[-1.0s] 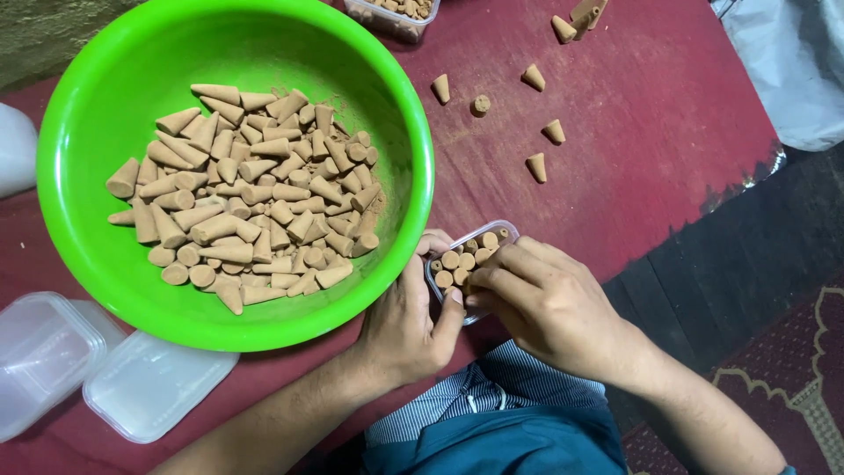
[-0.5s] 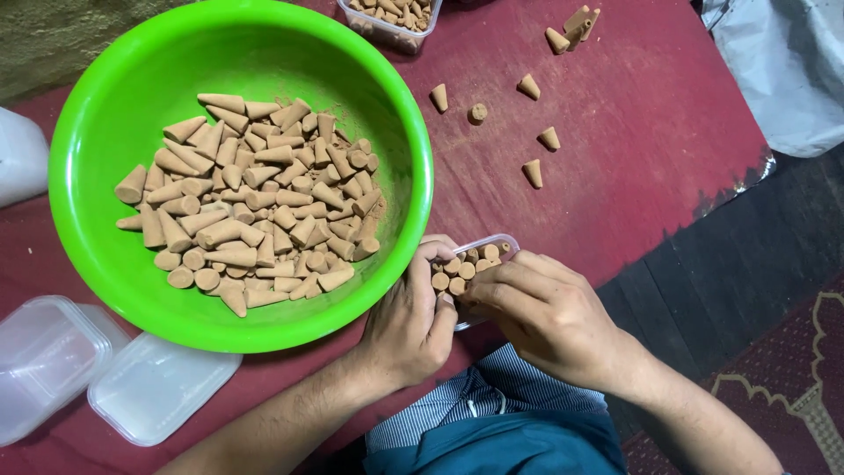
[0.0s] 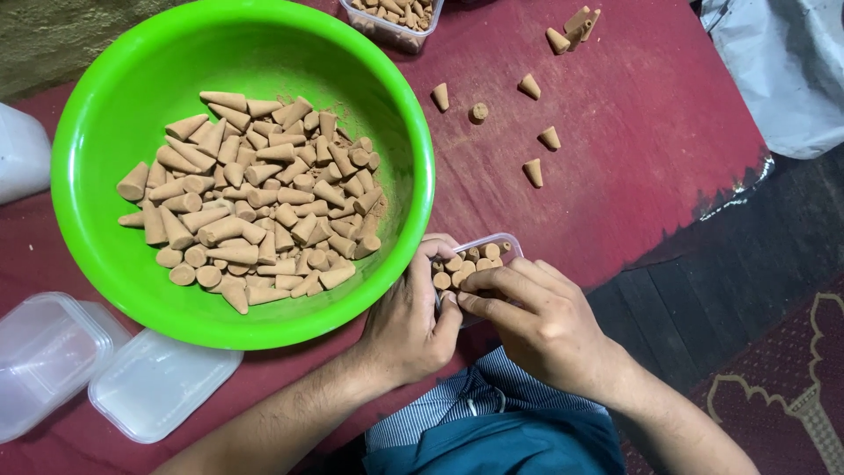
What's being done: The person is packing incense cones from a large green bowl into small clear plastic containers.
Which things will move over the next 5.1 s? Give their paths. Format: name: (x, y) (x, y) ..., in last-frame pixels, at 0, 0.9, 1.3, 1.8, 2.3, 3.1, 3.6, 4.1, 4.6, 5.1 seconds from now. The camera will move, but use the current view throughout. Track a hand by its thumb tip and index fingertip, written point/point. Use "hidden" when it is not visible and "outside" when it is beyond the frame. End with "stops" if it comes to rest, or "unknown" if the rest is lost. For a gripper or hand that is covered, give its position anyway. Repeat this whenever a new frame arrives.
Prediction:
small clear plastic container of upright incense cones: (475, 278) (475, 281) (475, 279) (472, 280) (474, 285) (543, 336) outside outside outside outside
left hand: (454, 292)/(456, 251) (444, 291)/(457, 260) (437, 297)/(452, 259) (440, 304)/(450, 259) (464, 287)/(452, 252) (511, 321)/(507, 296) outside outside outside outside
right hand: (485, 291)/(467, 308) (468, 294)/(460, 298) (475, 298)/(460, 292) (463, 290)/(477, 301) (514, 310)/(513, 279) (545, 383)/(567, 310) outside outside outside outside

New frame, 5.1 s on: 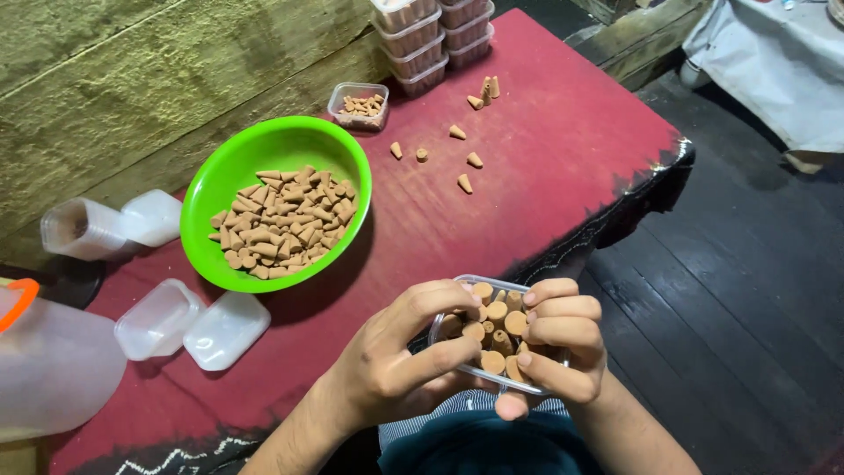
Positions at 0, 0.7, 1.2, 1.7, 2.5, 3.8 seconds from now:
small clear plastic container of upright incense cones: (493, 334) (446, 230) (423, 216) (402, 219) (386, 243) (399, 269)
left hand: (488, 381)/(478, 338) (440, 252)/(430, 249) (410, 234)/(411, 240) (393, 234)/(393, 252) (385, 254)/(386, 277) (403, 281)/(405, 294)
right hand: (511, 419)/(528, 364) (466, 278)/(470, 247) (481, 195)/(485, 190) (489, 190)/(494, 191) (309, 183)/(302, 174) (303, 185)/(293, 175)

